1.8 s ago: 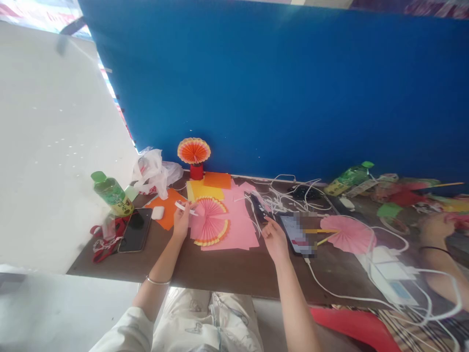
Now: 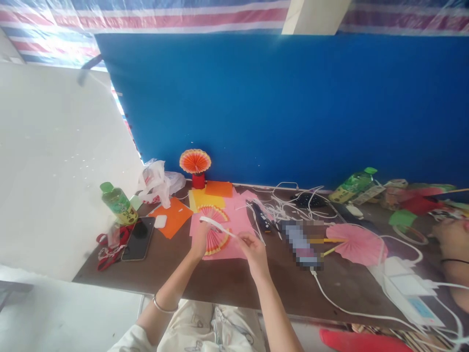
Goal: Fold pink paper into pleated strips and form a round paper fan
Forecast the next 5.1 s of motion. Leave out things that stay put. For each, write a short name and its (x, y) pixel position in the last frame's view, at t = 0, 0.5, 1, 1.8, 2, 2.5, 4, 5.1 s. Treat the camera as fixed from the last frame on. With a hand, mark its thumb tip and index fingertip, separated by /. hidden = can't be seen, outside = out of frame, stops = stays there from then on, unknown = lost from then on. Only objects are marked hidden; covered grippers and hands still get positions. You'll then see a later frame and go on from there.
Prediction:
white tape roll: (210, 222) (199, 220) (190, 219) (175, 217) (172, 217) (174, 220) stops
white tape strip: (231, 234) (230, 231) (231, 232) (264, 240) (263, 240) (248, 248) (225, 225) (219, 222)
left hand: (211, 222)/(214, 211) (215, 228)/(212, 210) (202, 219)/(203, 209) (188, 221)/(181, 228) (186, 222)/(179, 228) (229, 251)/(234, 233) (212, 228)/(212, 228) (214, 222)/(214, 223)
right hand: (236, 237)/(237, 239) (249, 237)/(251, 240) (258, 240)/(260, 242) (274, 246)/(276, 247) (280, 247)/(280, 250) (263, 250)/(264, 254) (251, 245)/(253, 243) (229, 222)/(227, 223)

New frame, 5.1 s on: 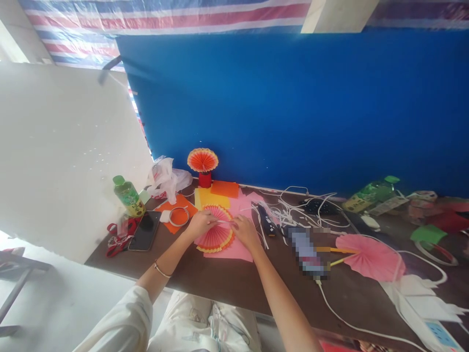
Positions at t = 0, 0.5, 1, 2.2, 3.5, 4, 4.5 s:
white tape strip: (223, 222) (221, 222) (222, 221) (226, 214) (213, 219) (210, 222) (207, 224)
left hand: (217, 221)/(218, 222) (211, 223)/(213, 222) (209, 223)/(211, 223) (214, 217)/(218, 216) (208, 222)/(210, 220) (205, 226)/(207, 226) (202, 230)/(205, 229)
right hand: (233, 223)/(231, 223) (236, 221)/(233, 222) (237, 221)/(233, 221) (270, 225)/(272, 218) (271, 229)/(270, 216) (265, 224)/(269, 224) (265, 223)/(270, 222)

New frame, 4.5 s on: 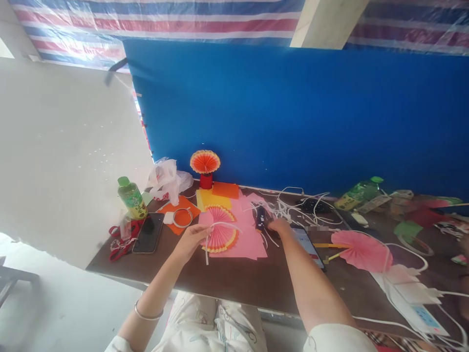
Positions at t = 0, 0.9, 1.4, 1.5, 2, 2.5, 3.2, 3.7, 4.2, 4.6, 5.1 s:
white tape strip: (215, 224) (210, 222) (216, 244) (217, 244) (220, 242) (217, 242) (217, 240) (206, 248) (202, 244) (207, 253) (206, 247)
black scissors: (270, 220) (286, 233) (244, 254) (242, 253) (237, 252) (232, 251) (230, 250) (231, 252) (254, 257) (263, 228) (269, 242)
left hand: (211, 230)/(213, 229) (210, 223)/(212, 221) (220, 235)/(220, 238) (220, 236)/(221, 239) (220, 238)/(221, 242) (218, 238)/(220, 242) (216, 238)/(220, 230) (214, 238)/(220, 230) (212, 234)/(215, 222) (216, 242)/(214, 221) (202, 241)/(206, 221)
right hand: (266, 223)/(271, 221) (280, 230)/(288, 240) (241, 258)/(243, 263) (239, 259)/(241, 264) (236, 258)/(234, 265) (233, 256)/(232, 264) (230, 254)/(232, 266) (231, 258)/(234, 269) (253, 262)/(254, 270) (253, 243)/(252, 237) (214, 246)/(214, 248)

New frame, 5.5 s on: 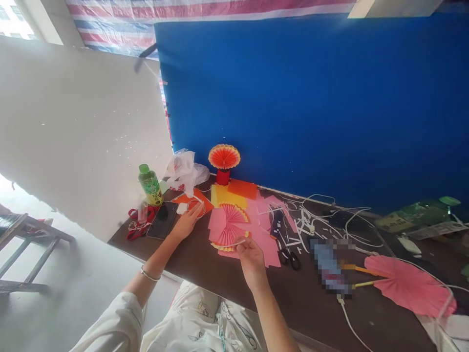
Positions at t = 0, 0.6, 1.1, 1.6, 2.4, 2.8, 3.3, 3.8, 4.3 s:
white tape roll: (195, 206) (218, 224) (219, 226) (218, 229) (197, 221) (183, 210) stops
white tape strip: (232, 244) (230, 229) (231, 228) (233, 226) (234, 235) (235, 240) (235, 233) (244, 234) (285, 250)
left hand: (197, 217)/(203, 203) (212, 238)/(191, 205) (212, 240)/(191, 207) (214, 244)/(194, 213) (197, 233)/(182, 208) (193, 224)/(191, 206) (220, 269)/(228, 269) (226, 267)/(228, 267) (231, 219)/(227, 212)
right hand: (237, 243)/(238, 243) (231, 226)/(237, 221) stops

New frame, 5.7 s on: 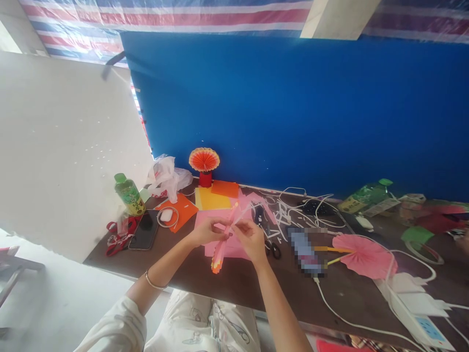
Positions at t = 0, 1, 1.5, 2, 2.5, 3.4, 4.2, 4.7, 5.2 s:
pink pleated paper fan with yellow edge: (226, 234) (226, 239) (225, 237) (226, 238) (225, 238) (224, 244) stops
white tape strip: (242, 215) (242, 217) (239, 217) (240, 217) (238, 218) (233, 224) (232, 225) (231, 227) (230, 229)
right hand: (233, 225)/(235, 226) (233, 228)/(234, 229) (231, 229)/(232, 229) (231, 230)/(232, 229) (229, 229)/(231, 232) (235, 222)/(239, 215) stops

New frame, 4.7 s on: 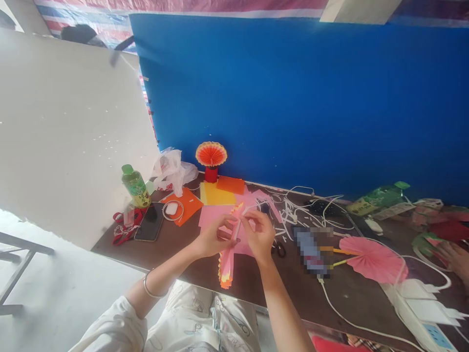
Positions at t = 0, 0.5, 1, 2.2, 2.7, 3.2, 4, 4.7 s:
pink pleated paper fan with yellow edge: (231, 242) (229, 242) (228, 243) (221, 220) (222, 216) (226, 221) (228, 221) (222, 220)
left hand: (239, 243)/(238, 221) (236, 243)/(240, 231) (234, 245)/(240, 233) (224, 214)/(227, 207) (223, 216)/(227, 207) (227, 219)/(227, 212) (226, 217)/(223, 213) (217, 213)/(218, 209)
right hand: (242, 217)/(247, 213) (243, 219)/(250, 214) (250, 214)/(255, 209) (232, 217)/(230, 215) (227, 217)/(220, 215) (229, 223)/(222, 218) (229, 224)/(224, 217) (241, 215)/(240, 213)

